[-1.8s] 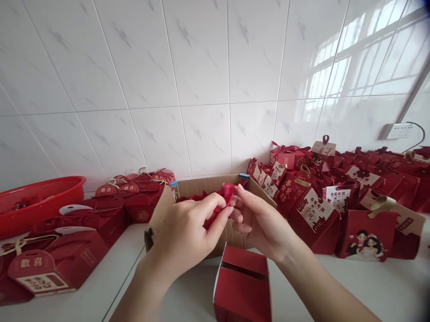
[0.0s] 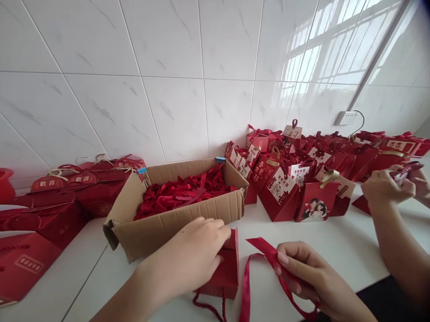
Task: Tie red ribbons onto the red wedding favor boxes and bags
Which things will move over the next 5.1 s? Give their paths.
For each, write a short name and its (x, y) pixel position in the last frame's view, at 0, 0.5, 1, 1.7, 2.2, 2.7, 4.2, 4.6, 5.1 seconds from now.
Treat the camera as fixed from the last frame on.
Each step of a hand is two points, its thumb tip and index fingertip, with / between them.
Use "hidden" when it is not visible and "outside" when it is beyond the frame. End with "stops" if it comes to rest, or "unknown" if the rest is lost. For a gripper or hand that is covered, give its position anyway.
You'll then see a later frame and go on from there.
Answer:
red favor box with rope handle: (223, 267) (224, 268) (222, 270) (221, 270) (217, 274) (201, 274) (202, 276) (201, 276) (178, 291)
red satin ribbon: (265, 253) (255, 255) (254, 256) (250, 256) (244, 256) (231, 247) (224, 263) (224, 261) (178, 243)
left hand: (214, 250)/(223, 257) (215, 251)/(229, 255) (214, 255)/(226, 259) (225, 253)/(222, 260) (225, 236)/(216, 256) (204, 224)/(208, 217) (183, 252)/(169, 277) (184, 236)/(176, 245) (101, 164)/(109, 168)
right hand: (275, 252)/(276, 274) (264, 254)/(270, 277) (265, 255)/(267, 276) (253, 255)/(265, 279) (238, 245)/(251, 267) (216, 216)/(210, 224) (199, 234)/(208, 251) (198, 238)/(206, 254) (247, 231)/(243, 230)

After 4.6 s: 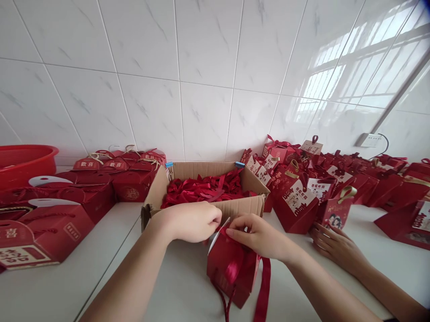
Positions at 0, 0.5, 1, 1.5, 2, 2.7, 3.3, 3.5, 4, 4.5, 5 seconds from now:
red favor box with rope handle: (232, 264) (238, 262) (235, 262) (239, 263) (240, 271) (229, 262) (246, 249) (245, 247) (245, 249) (242, 255) (242, 255)
red satin ribbon: (252, 255) (224, 227) (226, 231) (230, 234) (238, 245) (229, 246) (242, 228) (243, 228) (243, 229) (240, 171) (239, 178)
left hand: (216, 226)/(208, 233) (171, 151)/(177, 155) unknown
right hand: (227, 230)/(232, 246) (275, 231)/(268, 230) (295, 261)/(292, 273) (334, 233)/(324, 215) (321, 214)/(316, 207) (268, 186)/(268, 203) (280, 170)/(279, 184) (283, 166)/(283, 186) (286, 164)/(284, 185) (257, 169)/(253, 178) (239, 189)/(229, 192)

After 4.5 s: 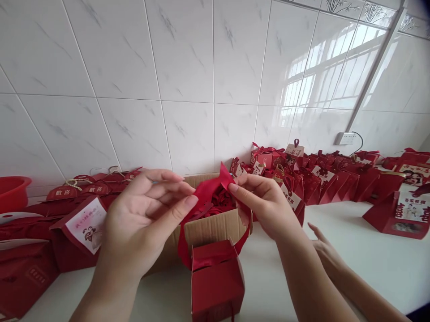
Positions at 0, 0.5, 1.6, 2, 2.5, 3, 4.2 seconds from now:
red favor box with rope handle: (217, 280) (217, 280) (217, 280) (216, 292) (217, 284) (217, 292) (219, 292)
red satin ribbon: (212, 190) (211, 197) (209, 207) (210, 246) (214, 264) (213, 266) (212, 268)
left hand: (195, 198)/(177, 182) (209, 199)/(183, 172) (204, 191)/(206, 183) (150, 244)/(152, 221) (115, 296)/(131, 285) (197, 275)/(194, 264) (212, 277)/(201, 284)
right hand: (229, 186)/(229, 194) (209, 210)/(202, 213) (223, 204)/(209, 209) (267, 218)/(269, 235) (286, 251)/(291, 268) (235, 255)/(238, 258) (226, 258)/(249, 269)

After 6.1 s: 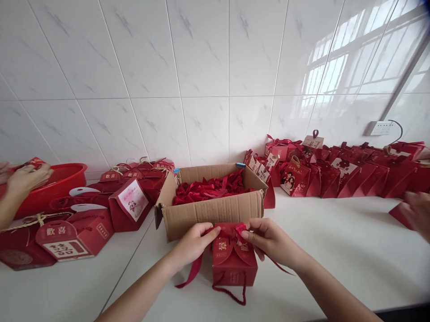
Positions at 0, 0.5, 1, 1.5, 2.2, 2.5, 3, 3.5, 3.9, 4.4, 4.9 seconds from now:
red satin ribbon: (235, 232) (233, 231) (231, 229) (233, 228) (234, 224) (228, 228) (232, 223) (236, 224) (239, 226) stops
cardboard box of ribbons: (211, 200) (211, 200) (213, 197) (206, 173) stops
left hand: (222, 225)/(219, 242) (229, 234)/(231, 244) (212, 206)/(212, 202) (215, 185)/(215, 182) (227, 225)/(228, 230) (224, 225)/(226, 230) (229, 230)/(230, 224) (232, 233)/(235, 231) (233, 233)/(241, 233) (227, 233)/(229, 237) (221, 236)/(219, 240)
right hand: (240, 231)/(242, 243) (236, 233)/(236, 243) (233, 232)/(243, 249) (231, 227)/(242, 244) (238, 221)/(240, 217) (232, 230)/(228, 234) (238, 226)/(237, 239) (238, 220)/(238, 237) (241, 217)/(241, 232) (242, 215)/(245, 226) (242, 217)/(244, 224)

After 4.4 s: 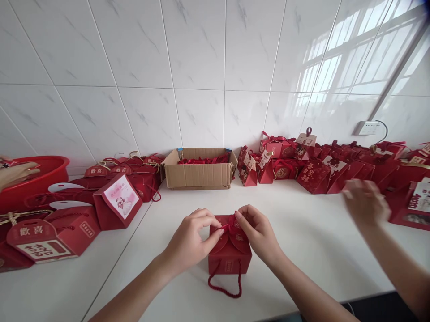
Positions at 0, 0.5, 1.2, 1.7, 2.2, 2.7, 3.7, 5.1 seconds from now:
red favor box with rope handle: (229, 248) (229, 248) (235, 263) stops
red satin ribbon: (230, 225) (229, 225) (233, 240) (236, 236) (242, 238) (244, 238) (242, 235) (236, 238)
left hand: (220, 230)/(222, 234) (213, 233)/(212, 238) (222, 239)/(214, 249) (236, 232)/(218, 246) (236, 236)/(217, 244) (236, 239)/(214, 244) (237, 235)/(219, 242) (236, 233)/(221, 242)
right hand: (236, 212)/(238, 223) (236, 214)/(237, 221) (239, 225)/(244, 236) (241, 227)/(245, 238) (248, 221)/(253, 233) (253, 216)/(257, 228) (258, 248)/(275, 270) (251, 229)/(263, 247)

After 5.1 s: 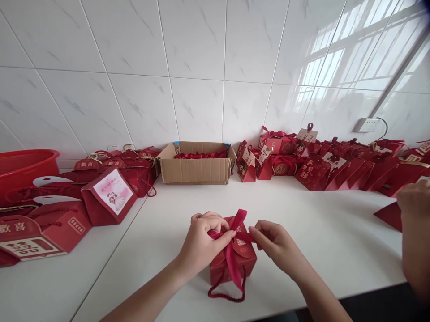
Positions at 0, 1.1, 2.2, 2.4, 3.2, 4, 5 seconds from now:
red favor box with rope handle: (232, 254) (230, 258) (225, 264) (225, 264) (238, 252) (287, 174) (287, 174)
red satin ribbon: (234, 236) (232, 241) (230, 246) (230, 247) (244, 232) (288, 164) (288, 164)
red favor bag with pink picture: (109, 197) (109, 197) (109, 197) (109, 197) (109, 197) hidden (228, 213)
left hand: (234, 232)/(217, 241) (236, 239)/(225, 237) (235, 244)/(219, 244) (234, 248)/(216, 245) (207, 211)/(209, 207) unknown
right hand: (249, 228)/(261, 246) (242, 218)/(246, 217) (250, 221)/(258, 224) (249, 220)/(259, 221) (250, 265)/(268, 207) (270, 248)/(270, 228) (240, 198)/(240, 183)

